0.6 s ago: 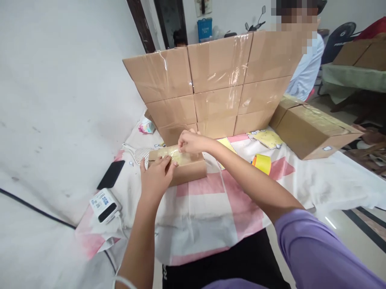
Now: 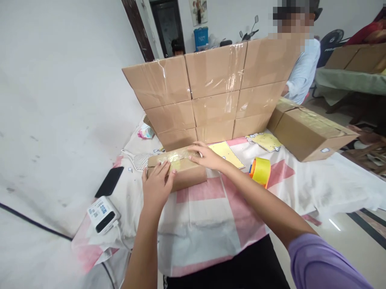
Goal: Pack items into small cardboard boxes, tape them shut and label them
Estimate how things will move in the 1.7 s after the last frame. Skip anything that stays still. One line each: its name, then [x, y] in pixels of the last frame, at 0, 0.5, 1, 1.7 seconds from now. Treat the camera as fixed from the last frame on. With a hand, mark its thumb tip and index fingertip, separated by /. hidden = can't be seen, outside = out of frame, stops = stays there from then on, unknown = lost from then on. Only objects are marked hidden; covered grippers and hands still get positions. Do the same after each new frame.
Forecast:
small blue-edged label: hidden hidden [213, 152] [209, 177]
left hand: [173, 171]/[173, 164] [171, 172]/[171, 162] [171, 171]/[170, 162] [161, 178]/[164, 171]
right hand: [190, 155]/[187, 146] [222, 161]/[220, 158] [215, 157]/[211, 159] [201, 178]/[199, 172]

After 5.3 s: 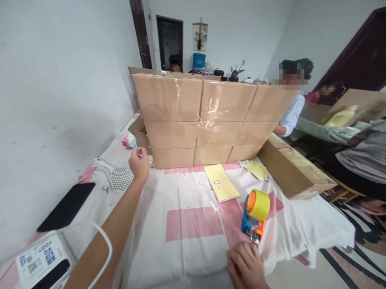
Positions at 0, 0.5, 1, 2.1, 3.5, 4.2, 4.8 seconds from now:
small cardboard box with torn flaps: [140, 132] [134, 132] [138, 222] [182, 208] [218, 270] [181, 200] hidden
small blue-edged label: hidden [139, 142] hidden [127, 248] hidden [220, 184] [220, 184]
left hand: [149, 149]/[148, 150] [129, 132]/[131, 132] [65, 210]/[65, 211] [115, 259]/[121, 253] [226, 185]/[223, 185] [193, 230]/[188, 230] [117, 159]/[114, 158]

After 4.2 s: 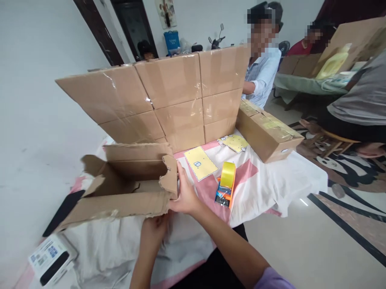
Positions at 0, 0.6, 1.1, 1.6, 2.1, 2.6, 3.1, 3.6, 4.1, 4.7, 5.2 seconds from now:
orange and blue tape dispenser with yellow roll: [226, 185] [226, 185] [226, 185] [226, 185] [226, 185] [226, 185] [226, 185] [226, 185] [226, 185] [222, 183] [211, 195]
small cardboard box with torn flaps: [124, 185] hidden hidden [140, 183] [139, 179] [138, 184] [137, 187] [143, 198] [152, 198] [147, 201] [147, 201]
teal and pink tissue pack: [110, 144] [110, 144] [114, 140] [54, 146] [138, 173] [142, 185] [142, 185] hidden hidden hidden hidden
left hand: [168, 208]/[166, 209] [91, 164]/[89, 163] [122, 145]/[107, 143] [62, 157]/[63, 151] [130, 187]/[136, 165] [106, 168]/[106, 170] [107, 189]/[117, 189] [82, 207]/[114, 184] [135, 197]/[137, 183] [153, 199]/[147, 185] [204, 218]/[209, 223]

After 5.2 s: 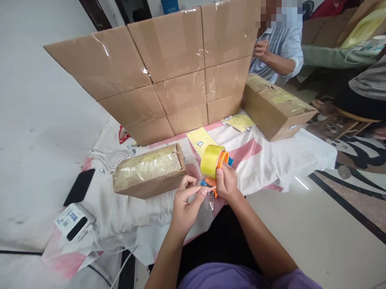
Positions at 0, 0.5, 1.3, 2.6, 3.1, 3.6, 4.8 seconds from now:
orange and blue tape dispenser with yellow roll: [214, 169] [222, 160] [225, 173] [231, 201] [234, 159] hidden [224, 150]
strip of clear tape: [209, 197] [211, 209] [215, 208] hidden [201, 214] [186, 200] [154, 158]
left hand: [206, 187]/[211, 192] [215, 198]/[211, 209] [218, 199]/[213, 213] [228, 235]/[228, 243] [200, 212]/[198, 230] [184, 199]/[187, 212] [161, 179]/[162, 168]
right hand: [219, 169]/[217, 178] [238, 145]/[231, 156] [241, 158]/[235, 166] [243, 182]/[241, 192] [240, 154]/[238, 158] unknown

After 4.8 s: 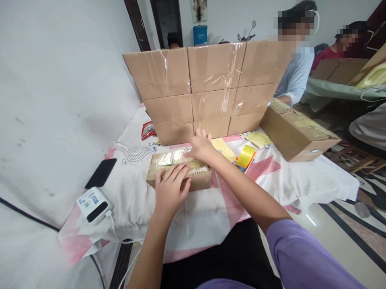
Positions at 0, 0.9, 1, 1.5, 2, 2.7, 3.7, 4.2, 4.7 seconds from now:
small blue-edged label: [220, 152] [220, 152] [220, 152] [220, 152] [219, 164] [217, 197] [216, 214] [193, 199] [191, 196]
left hand: [188, 177]/[190, 167] [188, 178]/[189, 168] [188, 177]/[189, 167] [188, 178]/[190, 168] [188, 178]/[189, 169] [216, 204]/[219, 199] [209, 222]/[218, 216] [192, 208]/[193, 196] [188, 202]/[187, 192]

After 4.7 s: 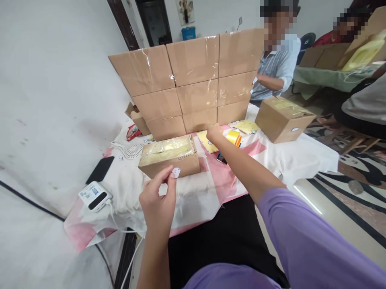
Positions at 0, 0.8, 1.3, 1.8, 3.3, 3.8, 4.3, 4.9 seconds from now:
small cardboard box with torn flaps: [169, 157] [169, 157] [172, 159] [170, 159] [203, 151] [190, 148] [182, 154] [178, 158]
small blue-edged label: [176, 172] [208, 161] [208, 161] [212, 160] [217, 158] [200, 152] [192, 163] [192, 167]
left hand: [172, 174]/[171, 167] [191, 181]/[192, 174] [203, 147]/[203, 145] [198, 156]/[197, 153] [214, 129]/[203, 129] [178, 145]/[177, 140] [176, 154]/[183, 142] [173, 157]/[179, 144]
right hand: [200, 130]/[203, 130] [211, 164]/[210, 168] [211, 159]/[214, 169] [216, 159]/[217, 168] [216, 160]/[217, 164] [203, 151]/[199, 152] [196, 166]/[192, 169] [196, 165]/[190, 165]

